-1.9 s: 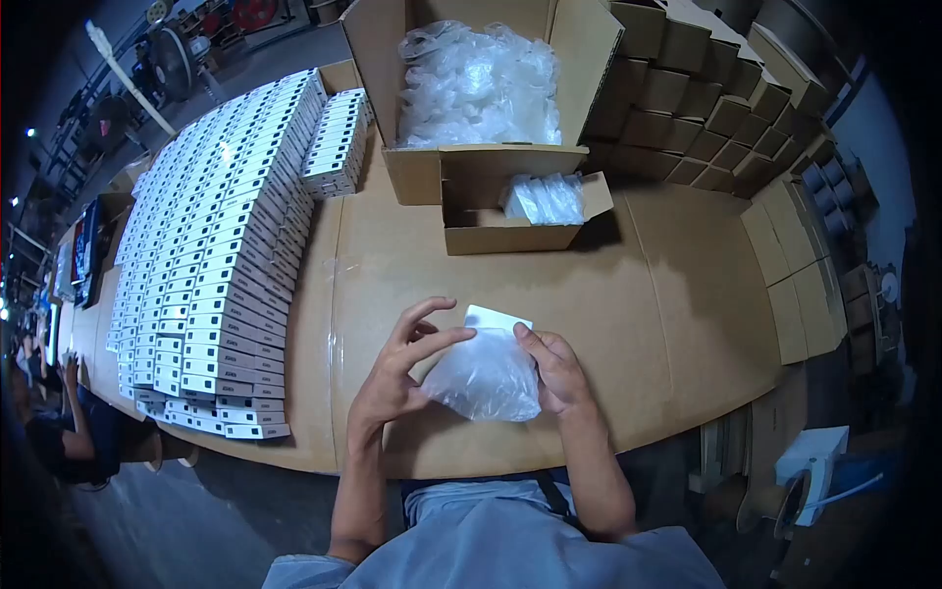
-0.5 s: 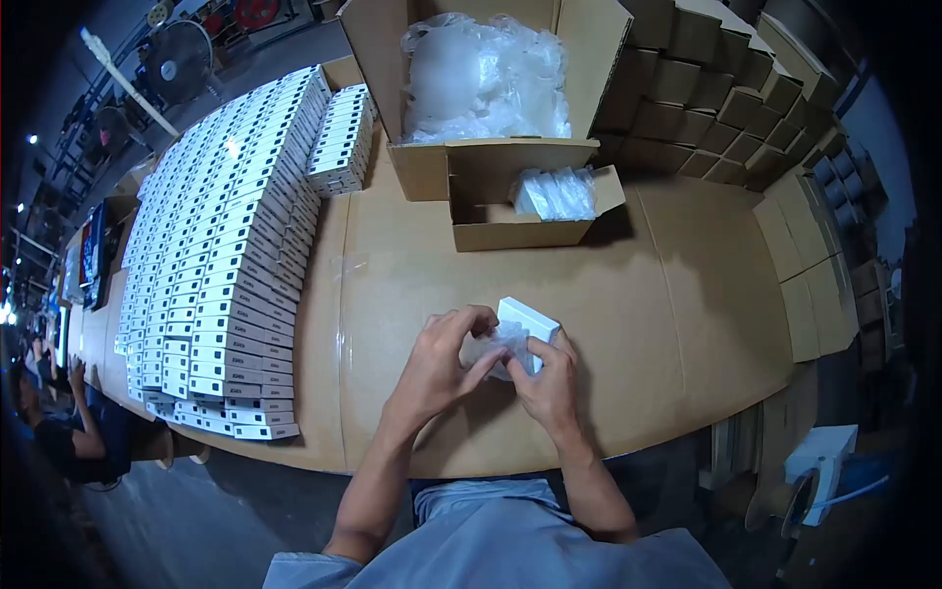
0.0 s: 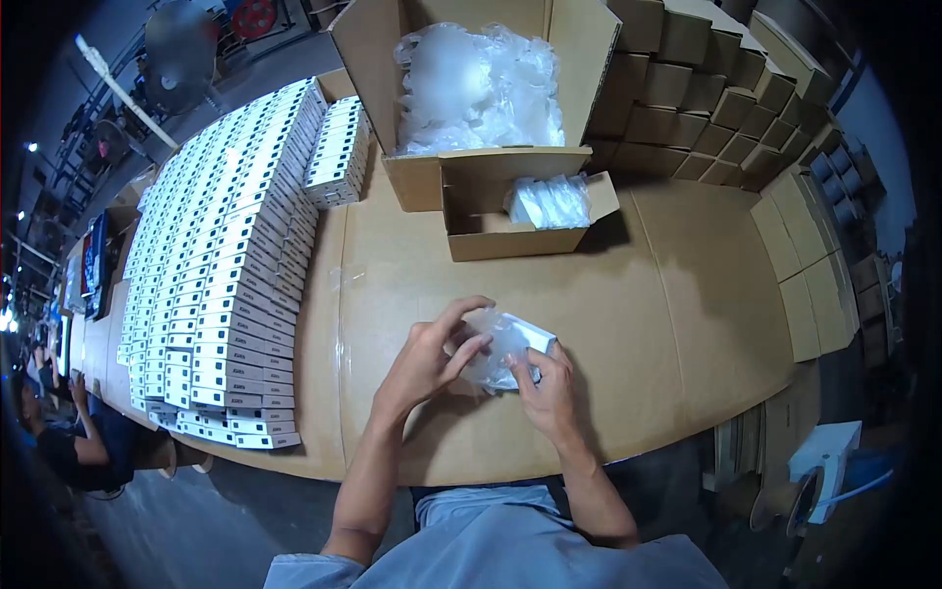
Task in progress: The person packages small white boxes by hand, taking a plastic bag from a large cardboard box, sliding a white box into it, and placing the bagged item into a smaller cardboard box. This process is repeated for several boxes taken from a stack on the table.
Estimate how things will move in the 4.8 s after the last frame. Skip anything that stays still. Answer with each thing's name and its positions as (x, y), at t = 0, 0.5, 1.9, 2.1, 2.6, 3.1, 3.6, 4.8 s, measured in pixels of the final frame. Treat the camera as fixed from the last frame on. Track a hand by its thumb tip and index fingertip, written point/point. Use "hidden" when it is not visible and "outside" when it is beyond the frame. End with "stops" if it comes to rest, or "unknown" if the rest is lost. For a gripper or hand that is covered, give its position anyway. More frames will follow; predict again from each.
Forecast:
small white box: (525, 345) (548, 346) (496, 316) (496, 317) (486, 323) (481, 346) (487, 353) (490, 355)
clear plastic bag: (492, 352) (491, 338) (499, 370) (496, 369) (485, 364) (482, 347) stops
left hand: (477, 337)/(485, 303) (457, 342)/(429, 277) (500, 380)/(488, 344) (496, 374)/(487, 341) (453, 338)/(470, 329) (428, 338)/(448, 303) (475, 368)/(469, 326) (434, 339)/(446, 310)
right hand: (504, 364)/(517, 360) (514, 353)/(527, 358) (505, 300)/(515, 274) (509, 296)/(522, 279) (515, 343)/(528, 317) (521, 350)/(526, 337) (502, 370)/(506, 343) (502, 374)/(502, 343)

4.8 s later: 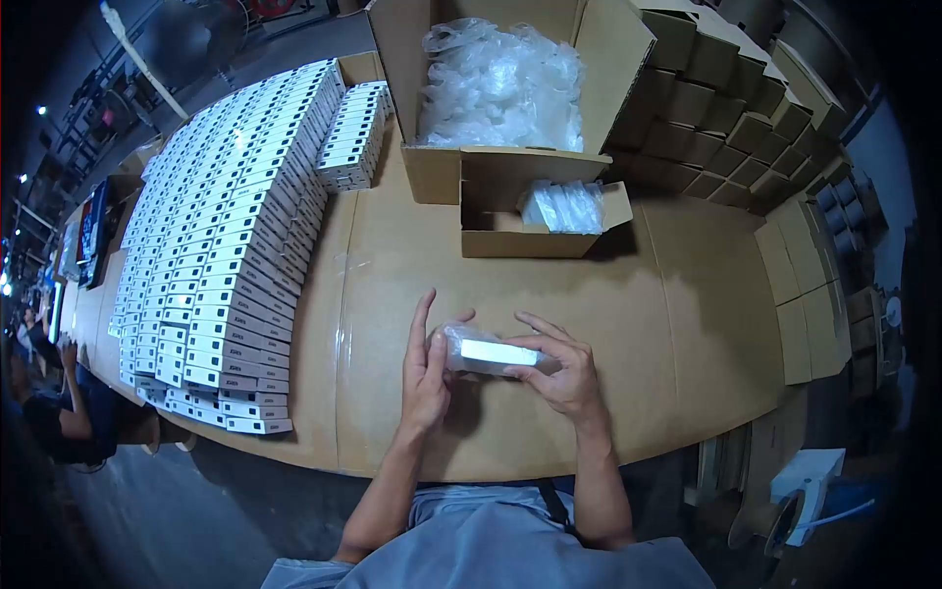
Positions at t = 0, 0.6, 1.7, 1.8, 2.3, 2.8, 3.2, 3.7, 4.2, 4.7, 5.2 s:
small white box: (495, 353) (522, 263) (536, 209) (536, 209) (530, 216) (528, 217) (528, 217) (528, 217) (528, 217) hidden hidden
clear plastic bag: (487, 352) (514, 258) (536, 206) (536, 206) (530, 215) (528, 216) (528, 216) (528, 216) (528, 216) hidden hidden
small white box: hidden hidden hidden hidden (332, 172) (333, 190) (421, 265) (577, 243) (633, 233) (566, 236) (537, 316)
clear plastic bag: hidden hidden hidden hidden hidden hidden hidden hidden (543, 91) (508, 290) (486, 329)
left hand: (445, 333)/(458, 304) (423, 315)/(398, 271) (343, 254)/(340, 235) (346, 248)/(342, 229) (350, 196)/(324, 164) (348, 207)/(333, 191) (415, 292)/(384, 269) (533, 124)/(536, 107) (543, 66)/(538, 64) (475, 266)/(479, 263) (458, 341)/(445, 317)
right hand: (509, 373)/(511, 342) (541, 296)/(553, 283) (532, 224)/(541, 220) (532, 221)/(539, 218) (534, 224)/(546, 217) (530, 281)/(541, 230) (441, 314)/(471, 252) (566, 304)/(563, 266) (611, 297)/(619, 245) (555, 301)/(546, 258) (536, 339)/(527, 349)

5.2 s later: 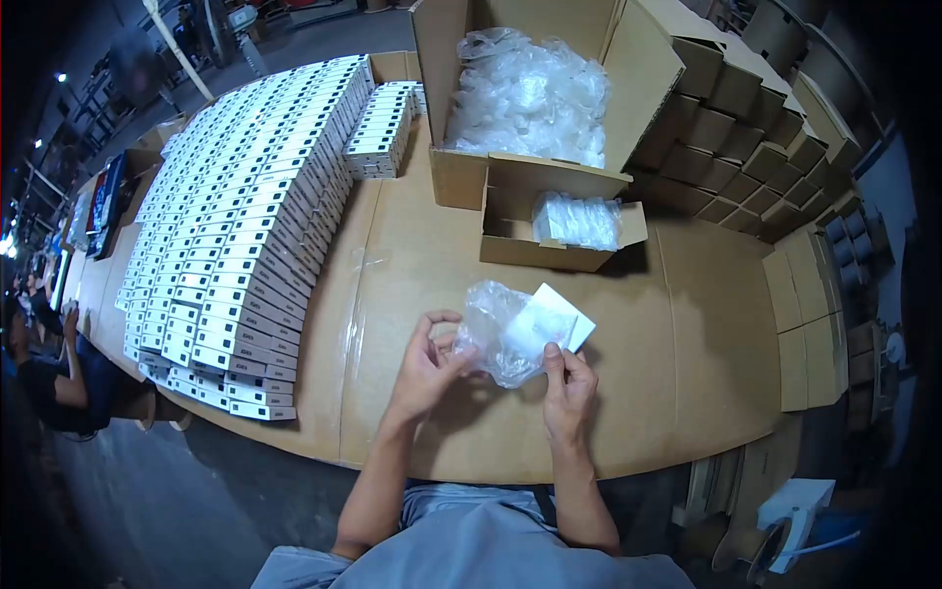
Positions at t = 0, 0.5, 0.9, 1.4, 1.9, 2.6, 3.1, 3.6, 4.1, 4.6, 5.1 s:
small white box: (551, 325) (518, 342) (526, 343) (507, 357) (496, 362) (572, 311) (526, 335) (507, 352) (495, 335) (494, 357) (497, 370)
clear plastic bag: (500, 334) (477, 375) (479, 367) (466, 381) (464, 380) (483, 376) (484, 382) (494, 398) (489, 378) (494, 354) (496, 368)
left hand: (473, 344)/(462, 319) (451, 353)/(443, 357) (466, 361)/(458, 348) (432, 328)/(449, 337) (469, 352)/(461, 348) (477, 391)/(466, 355) (486, 396)/(480, 365) (488, 381)/(490, 353) (459, 345)/(475, 335) (443, 341)/(468, 314) (485, 372)/(494, 355)
right hand: (548, 347)/(537, 356) (516, 373)/(514, 375) (507, 377)/(514, 374) (498, 391)/(500, 383) (483, 394)/(489, 380) (573, 342)/(618, 301) (537, 353)/(572, 320) (526, 345)/(537, 319) (525, 364)/(533, 347) (534, 371)/(542, 349) (510, 385)/(516, 364)

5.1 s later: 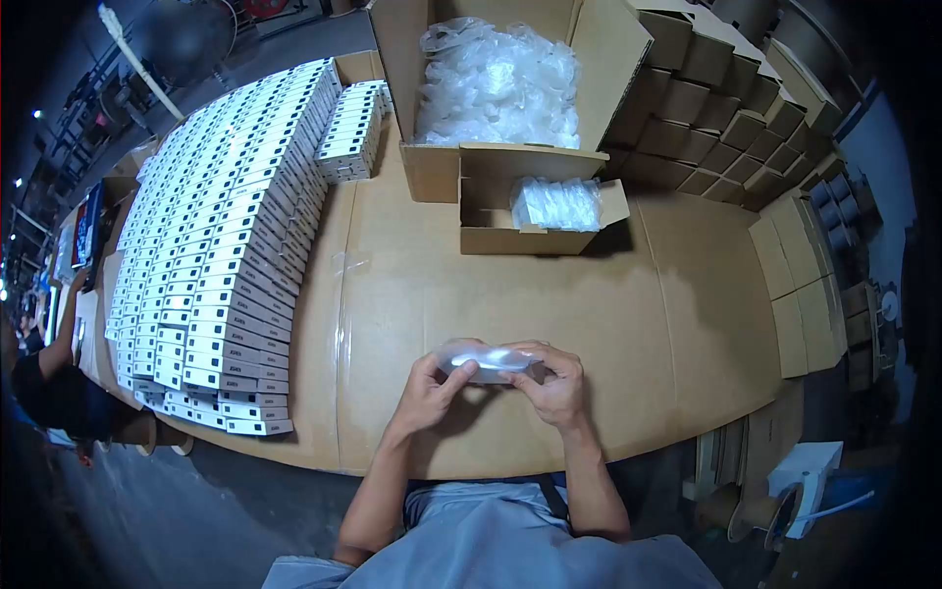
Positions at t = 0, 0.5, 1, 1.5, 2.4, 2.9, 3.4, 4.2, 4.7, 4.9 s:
small white box: (487, 362) (485, 354) (485, 363) (487, 366) (522, 199) (524, 206) (508, 208) (516, 205) stops
clear plastic bag: (486, 361) (482, 352) (482, 359) (483, 368) (518, 192) (522, 203) (508, 207) (516, 203) stops
small white box: hidden hidden hidden hidden hidden hidden (341, 166) (549, 300) (628, 294) (637, 298)
clear plastic bag: hidden hidden hidden hidden hidden hidden hidden hidden (543, 86) (554, 43)
left hand: (475, 365)/(483, 347) (455, 338)/(474, 346) (442, 337)/(467, 325) (481, 380)/(479, 360) (362, 201)/(343, 165) (353, 175)/(335, 143) (338, 182)/(335, 165) (490, 235)/(488, 214) (543, 80)/(543, 68) (540, 25)/(529, 24)
right hand: (502, 376)/(505, 354) (527, 356)/(529, 322) (503, 379)/(495, 351) (511, 370)/(505, 343) (523, 226)/(532, 222) (519, 221)/(529, 214) (516, 231)/(522, 203) (552, 317)/(537, 311) (621, 323)/(617, 307) (631, 326)/(626, 311)

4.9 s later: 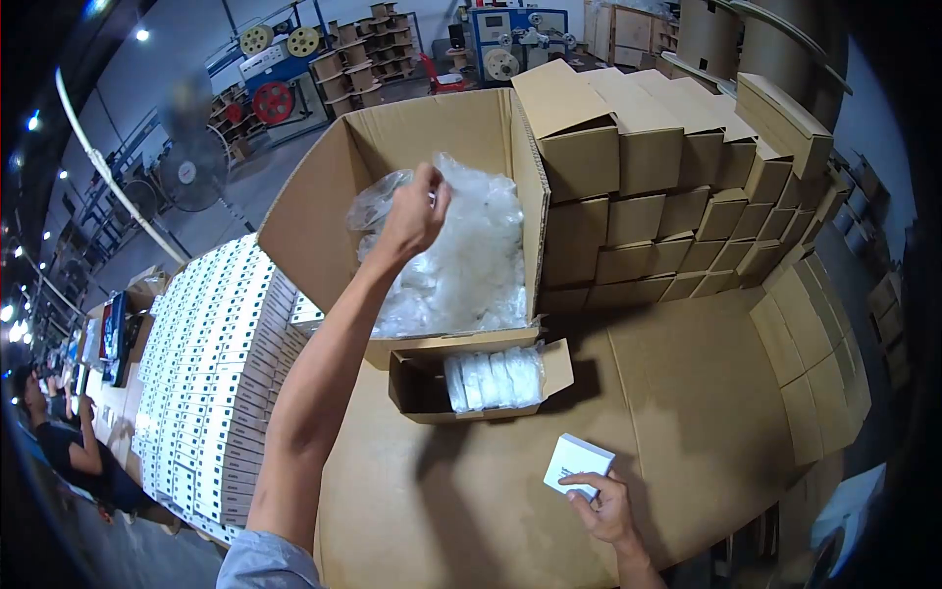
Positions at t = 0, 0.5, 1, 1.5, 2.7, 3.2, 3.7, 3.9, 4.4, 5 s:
small white box: (578, 468) (529, 472) (459, 472) (444, 520) (466, 519) (470, 515) (446, 530) (450, 539) (441, 540) (412, 519)
clear plastic bag: (468, 199) (386, 195) (410, 505) (427, 549) (422, 523) (414, 533) (426, 551) (425, 549) (433, 552) (425, 553)
left hand: (447, 184)/(439, 182) (345, 188)/(352, 193) (374, 498)/(381, 489) (409, 545)/(406, 538) (407, 528)/(401, 536) (422, 547)/(405, 523) (432, 562)/(418, 539) (429, 558)/(417, 538) (436, 557)/(422, 535) (435, 561)/(423, 521)
right hand: (571, 497)/(565, 484) (517, 503)/(513, 486) (433, 502)/(446, 490) (438, 541)/(439, 532) (453, 537)/(457, 536) (465, 541)/(458, 525) (458, 541)/(473, 520) (469, 547)/(475, 532) (453, 542)/(450, 515) (421, 507)/(437, 494)

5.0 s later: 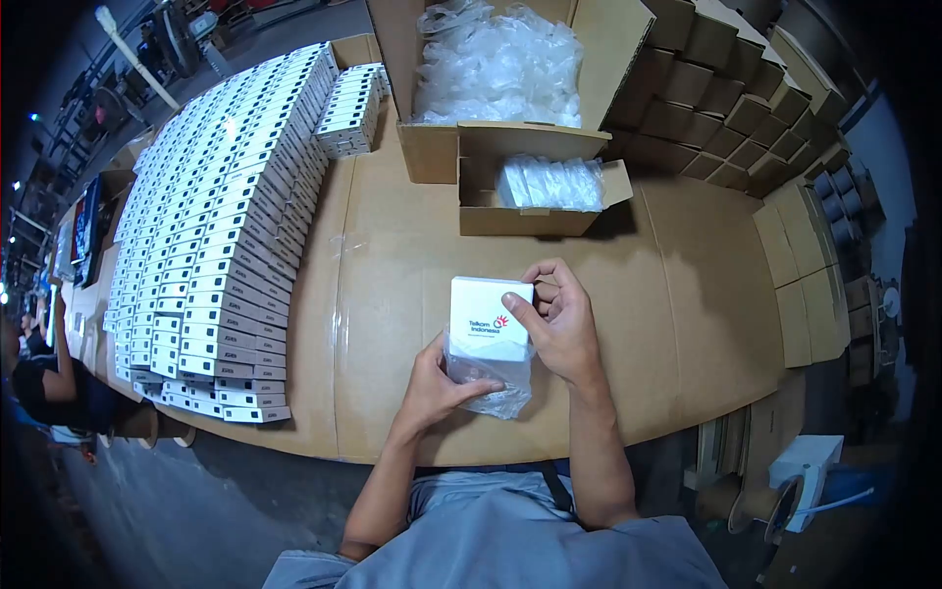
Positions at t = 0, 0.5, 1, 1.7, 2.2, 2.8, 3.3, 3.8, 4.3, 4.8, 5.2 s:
small white box: (490, 317) (497, 327) (471, 316) (481, 343) (484, 349) (486, 347) (489, 352) (477, 346) (516, 182) (499, 173) (488, 186)
clear plastic bag: (487, 377) (485, 367) (467, 358) (477, 341) (478, 348) (488, 339) (477, 347) (473, 347) (516, 175) (498, 170) (487, 185)
left hand: (502, 384)/(482, 336) (492, 363)/(479, 334) (439, 325)/(452, 321) (417, 328)/(439, 288) (464, 343)/(478, 332) (445, 323)/(472, 326) (460, 341)/(455, 299) (466, 351)/(471, 336) (363, 184)/(342, 159) (353, 157)/(336, 124) (337, 157)/(336, 131)
right hand: (506, 296)/(523, 281) (514, 300)/(533, 295) (508, 337)/(512, 319) (494, 358)/(509, 308) (497, 354)/(497, 342) (498, 366)/(496, 342) (505, 370)/(509, 342) (511, 363)/(507, 346) (524, 213)/(538, 196) (508, 194)/(515, 185) (507, 202)/(509, 195)

